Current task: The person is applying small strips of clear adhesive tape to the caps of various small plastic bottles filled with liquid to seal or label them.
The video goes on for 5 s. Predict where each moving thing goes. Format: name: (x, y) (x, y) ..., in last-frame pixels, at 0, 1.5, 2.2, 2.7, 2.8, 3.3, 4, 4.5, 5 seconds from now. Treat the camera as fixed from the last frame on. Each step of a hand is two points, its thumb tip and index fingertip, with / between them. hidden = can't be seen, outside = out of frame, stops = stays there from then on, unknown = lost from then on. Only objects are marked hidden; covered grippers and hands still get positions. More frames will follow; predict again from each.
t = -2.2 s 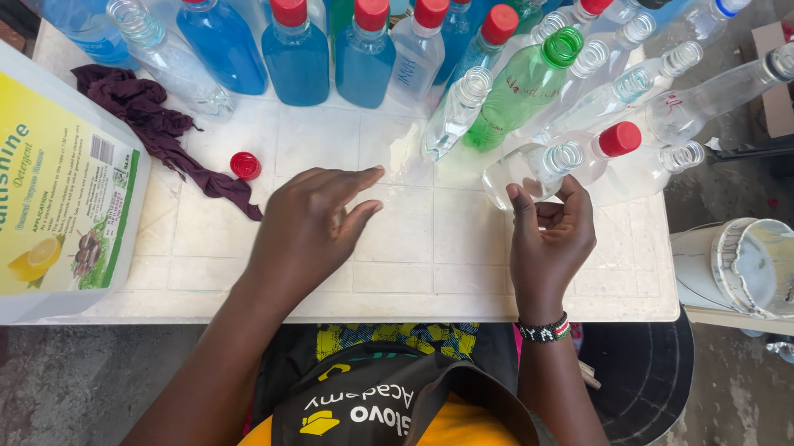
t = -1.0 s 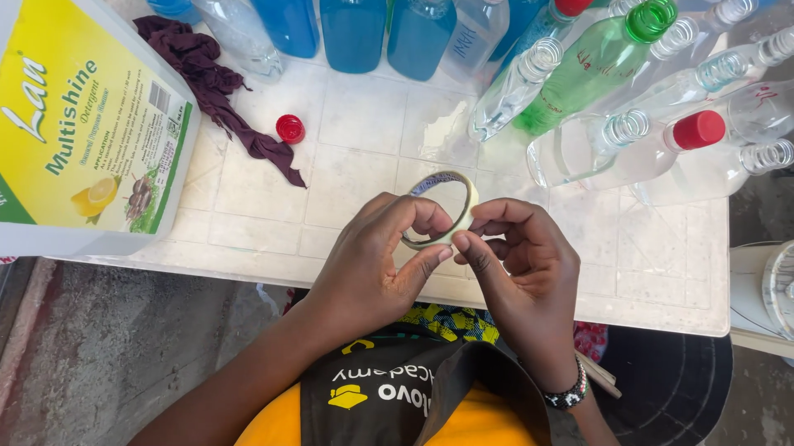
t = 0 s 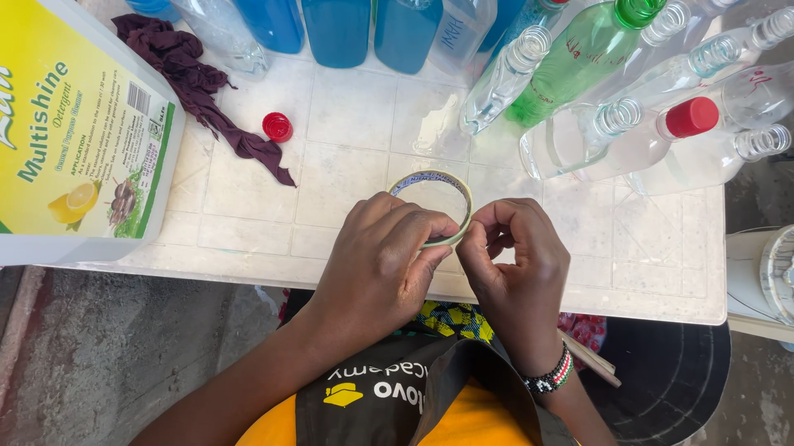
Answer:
roll of adhesive tape: (429, 208) (439, 225) (421, 211) (416, 231) (416, 229) (387, 238) (399, 241) (405, 249) (380, 263)
left hand: (441, 243)/(446, 237) (440, 248)/(443, 246) (442, 236)/(432, 244) (435, 239)/(418, 248) (436, 238)/(417, 250) (417, 229)/(401, 251) (422, 249)/(402, 256) (428, 263)/(407, 268) (426, 261)/(394, 282)
right hand: (483, 227)/(476, 234) (512, 246)/(507, 247) (460, 239)/(470, 210) (450, 243)/(449, 254) (452, 241)/(450, 252) (427, 245)/(433, 259) (438, 249)/(439, 257) (438, 256)/(450, 262) (421, 275)/(439, 270)

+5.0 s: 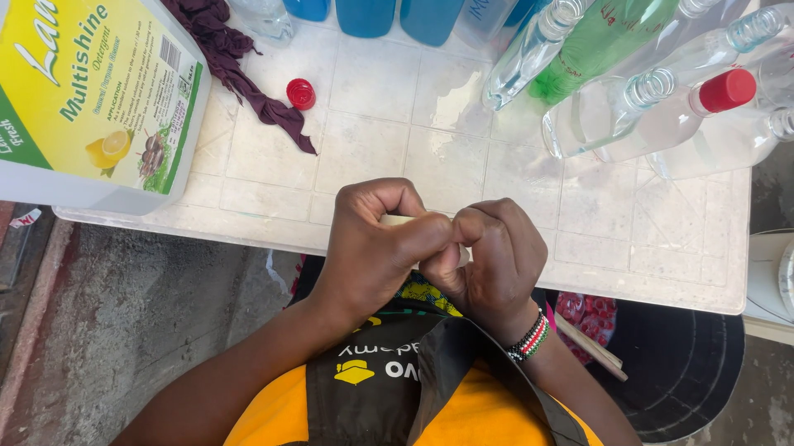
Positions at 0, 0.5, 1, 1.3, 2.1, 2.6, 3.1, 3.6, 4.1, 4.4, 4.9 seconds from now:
roll of adhesive tape: (403, 222) (327, 153) (322, 150) stops
red-capped bottle of blue liquid: (365, 17) (365, 17) (365, 17) outside (474, 108) (483, 120) (479, 125) (473, 132) (475, 132) (475, 131) (461, 80)
small strip of tape: hidden (465, 195) (478, 200) (500, 207) (472, 181) (471, 175) (469, 169) (468, 164) (468, 159) hidden hidden
left hand: (447, 226)/(414, 244) (345, 187)/(345, 187) outside outside (492, 101)/(465, 61) (505, 131)/(480, 87) (510, 136)/(495, 94) (461, 171)/(493, 90) (447, 162)/(492, 81) (440, 162)/(497, 76) (476, 103)/(466, 50)
right hand: (443, 235)/(460, 234) (472, 201)/(471, 198) (480, 209)/(479, 194) (503, 212)/(511, 203) (479, 182)/(503, 170) (472, 163)/(493, 165) (475, 162)/(511, 157) (477, 161)/(496, 125) (495, 158)/(500, 126) (511, 151)/(503, 121) (532, 189)/(533, 164)

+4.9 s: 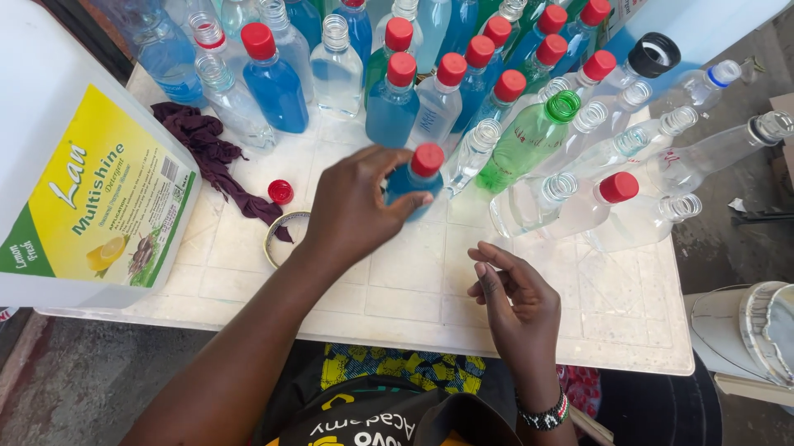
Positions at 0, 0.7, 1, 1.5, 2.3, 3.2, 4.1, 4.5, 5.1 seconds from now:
roll of adhesive tape: (294, 240) (294, 240) (302, 241) (315, 241) (425, 243) (425, 255) (422, 271) (407, 257) (404, 259)
red-capped bottle of blue liquid: (414, 181) (425, 142) stops
left hand: (427, 198)/(416, 159) (432, 159)/(418, 109) (333, 211)/(337, 182) (315, 272)/(318, 263) (419, 280)/(429, 276) (421, 285)/(424, 282) (422, 295)/(422, 290) (416, 283)/(415, 280) (419, 288)/(421, 285)
right hand: (482, 267)/(481, 246) (464, 275)/(461, 257) (482, 275)/(496, 281) (403, 269)/(401, 256) (444, 279)/(460, 272) (461, 289)/(458, 293) (477, 291)/(471, 303) (473, 290)/(468, 294) (433, 290)/(432, 284)

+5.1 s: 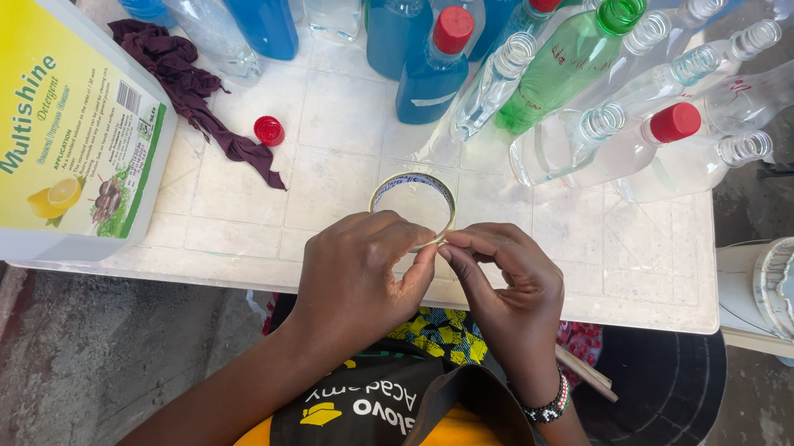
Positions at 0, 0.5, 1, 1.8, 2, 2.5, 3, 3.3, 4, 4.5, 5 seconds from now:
roll of adhesive tape: (412, 211) (405, 221) (389, 249) (357, 211) (367, 208) stops
red-capped bottle of blue liquid: (396, 35) (396, 35) (396, 35) (396, 35) (396, 35) (403, 2) (333, 22) (419, 140) (493, 176) (487, 180) (487, 180)
small strip of tape: hidden hidden hidden (459, 221) (473, 218) (494, 241) (521, 256) (511, 246) hidden hidden (471, 217)
left hand: (429, 244)/(431, 241) (417, 252)/(400, 260) (390, 265)/(375, 278) (374, 245)/(369, 249) (393, 221)/(389, 185) (418, 2)/outside (349, 1)/outside (452, 128)/(420, 72) (524, 198)/(505, 147) (493, 207)/(476, 145) (464, 210)/(473, 144)
right hand: (445, 247)/(444, 240) (446, 251)/(436, 255) (416, 270)/(409, 276) (464, 230)/(465, 221) (482, 228)/(480, 222) (491, 254)/(501, 250) (514, 267)/(525, 260) (507, 260)/(514, 257) (469, 224)/(479, 239) (475, 213)/(489, 235) (478, 205)/(500, 219)

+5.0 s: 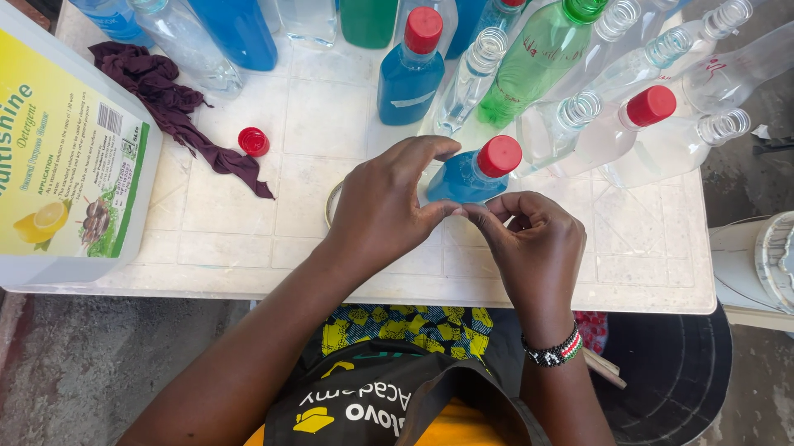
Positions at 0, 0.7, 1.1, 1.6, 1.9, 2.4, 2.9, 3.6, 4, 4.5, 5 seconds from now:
red-capped bottle of blue liquid: (473, 175) (474, 174) (474, 174) (474, 174) (474, 176) (473, 175) (476, 177) (474, 175) (471, 175) (557, 210) (644, 190)
small strip of tape: (458, 212) (456, 224) (454, 204) (459, 199) (461, 200) (458, 201) (460, 202) (457, 197) (451, 194) (539, 195) (612, 197)
left hand: (451, 205)/(454, 140) (451, 222)/(446, 215) (436, 198)/(429, 195) (440, 192)/(428, 187) (441, 193)/(430, 164) (451, 200)/(448, 158) (442, 193)/(446, 166) (434, 180)/(445, 160) (432, 174)/(446, 151) (406, 195)/(415, 166) (371, 205)/(377, 182)
right hand: (465, 200)/(487, 212) (461, 225)/(480, 227) (462, 208)/(479, 217) (475, 201)/(519, 189) (480, 204)/(516, 169) (472, 205)/(497, 168) (485, 201)/(495, 170) (503, 200)/(506, 166) (465, 193)/(514, 139) (533, 222)/(583, 207) (625, 186)/(672, 195)

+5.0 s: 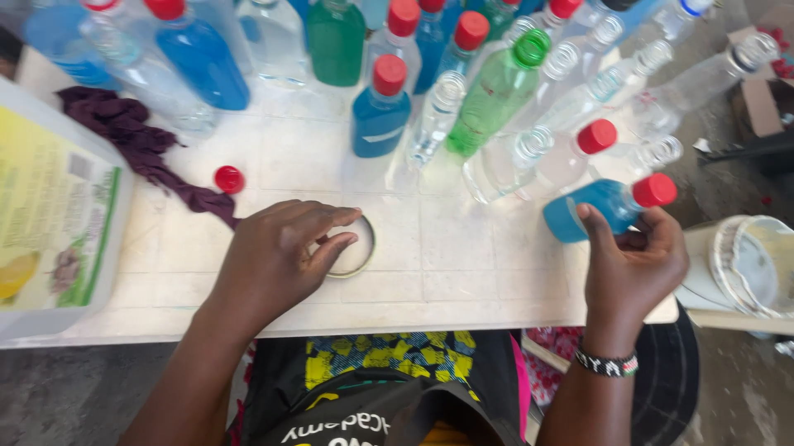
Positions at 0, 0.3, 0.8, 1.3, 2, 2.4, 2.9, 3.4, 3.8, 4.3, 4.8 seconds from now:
roll of adhesive tape: (344, 245) (344, 245) (344, 245) (340, 241) (449, 269) (477, 252) (474, 262) (442, 268) (441, 271) (441, 267) (446, 281)
red-capped bottle of darker blue liquid: (201, 57) (201, 57) (217, 58) (295, 99) (409, 159) (402, 165) (398, 175) stops
left hand: (352, 236)/(356, 215) (265, 133)/(251, 98) (200, 44)/outside unknown
right hand: (585, 206)/(626, 213) (581, 217)/(641, 212) (715, 270)/(729, 275) (370, 278)/(362, 248) (467, 304)/(455, 289) (510, 285)/(494, 273) (518, 289)/(503, 284) (489, 270)/(469, 253) (488, 274)/(487, 254) (497, 272)/(497, 255) (492, 282)/(498, 267)

